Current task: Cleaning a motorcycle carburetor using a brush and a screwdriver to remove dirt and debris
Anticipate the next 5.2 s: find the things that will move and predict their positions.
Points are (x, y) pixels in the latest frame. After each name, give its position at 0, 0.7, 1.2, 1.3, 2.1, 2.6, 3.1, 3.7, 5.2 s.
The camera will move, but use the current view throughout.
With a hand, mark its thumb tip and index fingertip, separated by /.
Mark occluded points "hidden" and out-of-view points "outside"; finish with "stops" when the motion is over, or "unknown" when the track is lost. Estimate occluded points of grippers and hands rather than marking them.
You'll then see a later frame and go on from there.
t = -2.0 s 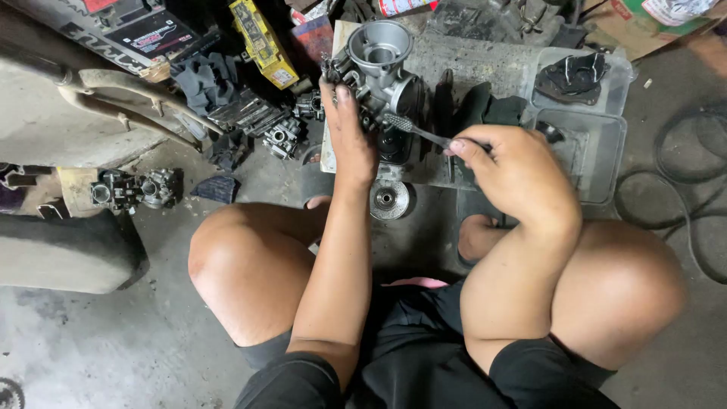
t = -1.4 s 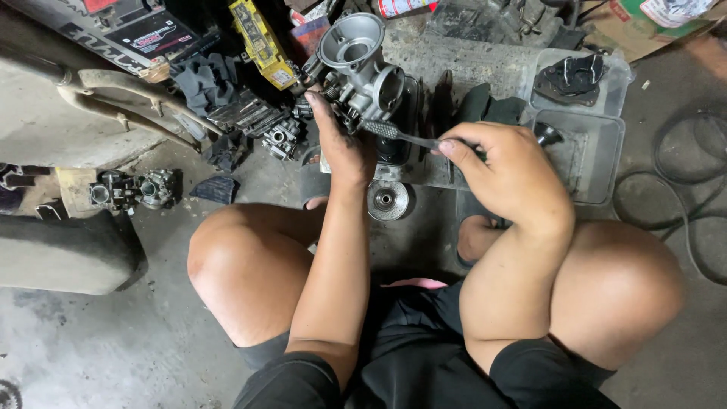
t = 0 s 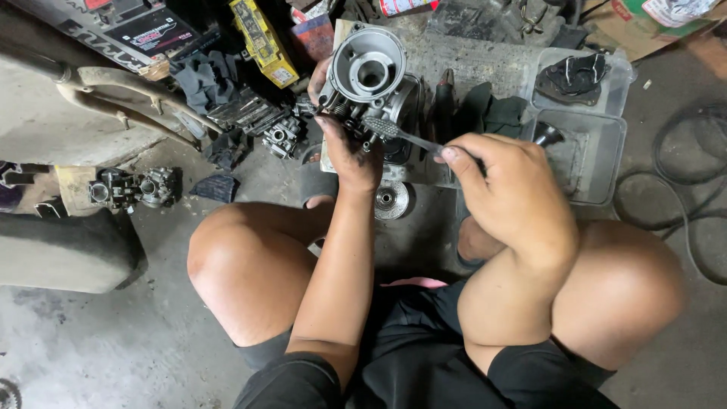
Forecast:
silver metal carburetor: (366, 89) (371, 87) (376, 88) (380, 89) (394, 88) (404, 91) (406, 86) (394, 80) (398, 85)
toothbrush with green grip: (421, 142) (418, 145) (425, 136) (426, 132) (431, 134) (433, 135) (439, 126) (433, 127) (444, 135)
left hand: (319, 116)/(337, 64) (340, 118)/(348, 85) (329, 108)/(349, 49) (335, 111)/(353, 51) (352, 110)/(362, 53) (367, 106)/(375, 58) (375, 102)/(372, 57) (395, 101)/(349, 60) (404, 111)/(356, 66)
right hand: (452, 156)/(450, 152) (447, 155)/(441, 156) (458, 148)/(454, 140) (451, 143)/(449, 139) (460, 146)/(455, 140) (454, 148)/(453, 139) (459, 144)/(454, 138) (450, 149)/(441, 144) (472, 159)/(462, 157)

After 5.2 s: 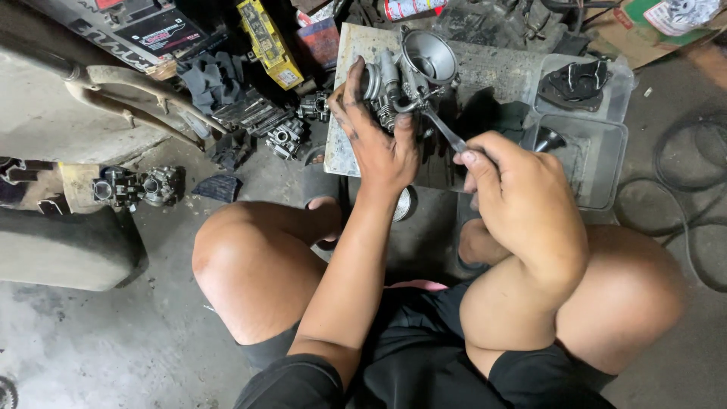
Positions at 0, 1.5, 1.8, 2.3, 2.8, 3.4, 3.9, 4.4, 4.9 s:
silver metal carburetor: (403, 84) (402, 79) (400, 78) (401, 77) (395, 82) (395, 84) (392, 84) (387, 84) (376, 82)
toothbrush with green grip: (449, 135) (453, 126) (457, 128) (442, 144) (430, 138) (438, 142) (429, 150) (432, 156) (429, 145)
left hand: (409, 110)/(361, 65) (391, 92)/(361, 59) (386, 92)/(359, 58) (385, 91)/(359, 57) (351, 95)/(367, 48) (352, 100)/(363, 52) (345, 105)/(362, 48) (340, 107)/(359, 48) (329, 110)/(355, 80)
right hand: (476, 159)/(467, 157) (477, 143)/(473, 140) (479, 146)/(474, 144) (463, 163)/(463, 169) (454, 157)/(449, 160) (467, 161)/(460, 162) (460, 170)/(448, 172) (468, 175)/(457, 176) (455, 165)/(452, 172)

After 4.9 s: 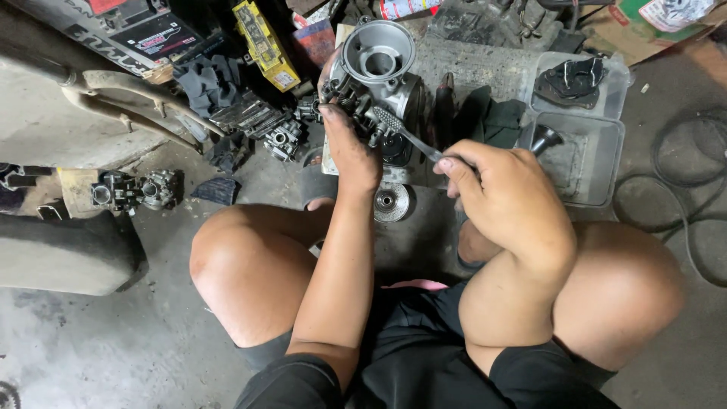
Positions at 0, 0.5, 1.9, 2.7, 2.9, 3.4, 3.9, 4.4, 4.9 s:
silver metal carburetor: (370, 84) (360, 79) (355, 75) (435, 99) (433, 100) (438, 98) (443, 102) (444, 108) (443, 115)
toothbrush with green grip: (423, 147) (428, 167) (457, 129) (516, 75) (516, 76) (517, 68) stops
left hand: (324, 113)/(350, 83) (333, 117)/(323, 93) (303, 99)/(341, 66) (427, 128)/(392, 66) (445, 129)/(393, 70) (427, 128)/(407, 73) (350, 92)/(383, 65) (379, 107)/(360, 73) (380, 85)/(387, 74)
right hand: (449, 166)/(446, 173) (459, 185)/(451, 184) (486, 149)/(479, 153) (456, 112)/(479, 70) (458, 119)/(473, 70) (481, 103)/(481, 66) (507, 94)/(489, 65) (506, 96)/(489, 70) (506, 97)/(486, 75)

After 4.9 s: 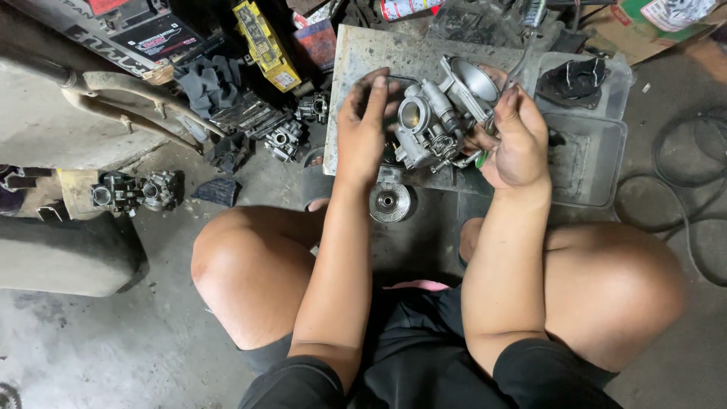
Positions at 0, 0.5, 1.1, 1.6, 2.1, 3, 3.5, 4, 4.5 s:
silver metal carburetor: (443, 114) (414, 112) (350, 90) (352, 90) (342, 90) (384, 94) (395, 97) (402, 97) (409, 98)
toothbrush with green grip: (518, 68) (509, 65) (416, 119) (413, 118) (433, 99) (437, 101) (468, 100) (476, 110) (463, 110)
left hand: (380, 84)/(387, 73) (370, 88)/(390, 87) (291, 83)/(335, 72) (296, 79)/(342, 70) (286, 89)/(327, 65) (344, 84)/(373, 104) (358, 86)/(369, 97) (366, 86)/(354, 97) (371, 89)/(385, 112)
right hand: (506, 96)/(487, 74) (492, 80)/(476, 61) (431, 125)/(425, 122) (422, 120)/(430, 115) (451, 110)/(447, 106) (461, 114)/(463, 103) (496, 117)/(499, 104) (504, 122)/(507, 112) (489, 124)/(490, 113)

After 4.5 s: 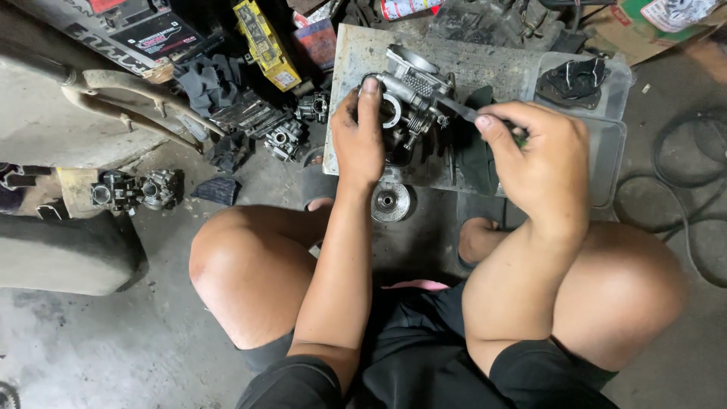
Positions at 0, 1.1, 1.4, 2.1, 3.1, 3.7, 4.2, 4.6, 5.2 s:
silver metal carburetor: (407, 98) (416, 106) (416, 106) (403, 98) (402, 100) (392, 98) stops
toothbrush with green grip: (460, 109) (465, 108) (467, 100) (466, 115) (472, 120) (453, 120) (458, 119) stops
left hand: (369, 89)/(383, 112) (397, 95)/(381, 89) (398, 93)/(385, 89) (361, 88)/(379, 98) (360, 89)/(379, 96) (342, 92)/(362, 78) (343, 83)/(383, 76) (338, 78)/(383, 78) (342, 75)/(389, 84)
right hand: (486, 124)/(487, 112) (491, 122)/(493, 109) (490, 116)/(496, 103) (491, 132)/(492, 123) (500, 134)/(498, 124) (475, 134)/(476, 124) (482, 135)/(479, 123) stops

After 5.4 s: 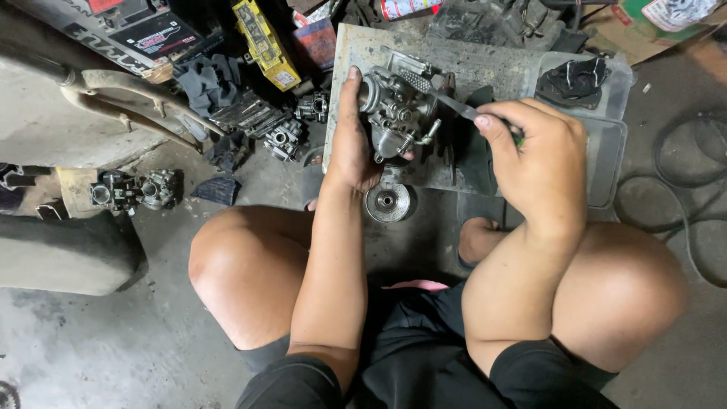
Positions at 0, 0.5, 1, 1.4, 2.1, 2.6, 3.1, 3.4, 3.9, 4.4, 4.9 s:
silver metal carburetor: (398, 103) (398, 104) (386, 100) (390, 102) (393, 105) (389, 107) (386, 109) (381, 110) (371, 111) stops
toothbrush with green grip: (460, 108) (461, 110) (460, 110) (459, 117) (466, 109) (450, 136) (441, 139) (435, 141) (450, 148) (433, 149) (442, 154)
left hand: (348, 73)/(398, 82) (351, 73)/(399, 78) (335, 74)/(393, 79) (340, 77)/(398, 93) (347, 80)/(404, 89) (340, 80)/(406, 82) (335, 84)/(393, 72) (331, 86)/(388, 73) (316, 95)/(365, 88) (315, 101)/(366, 86) (311, 101)/(363, 89)
right hand: (485, 122)/(484, 112) (486, 123)/(488, 111) (483, 123)/(484, 115) (481, 128)/(480, 119) (493, 123)/(489, 111) (478, 146)/(473, 135) (470, 149)/(464, 139) (464, 151)/(459, 142) (480, 156)/(474, 147) (464, 158)/(458, 150) (471, 162)/(463, 152)

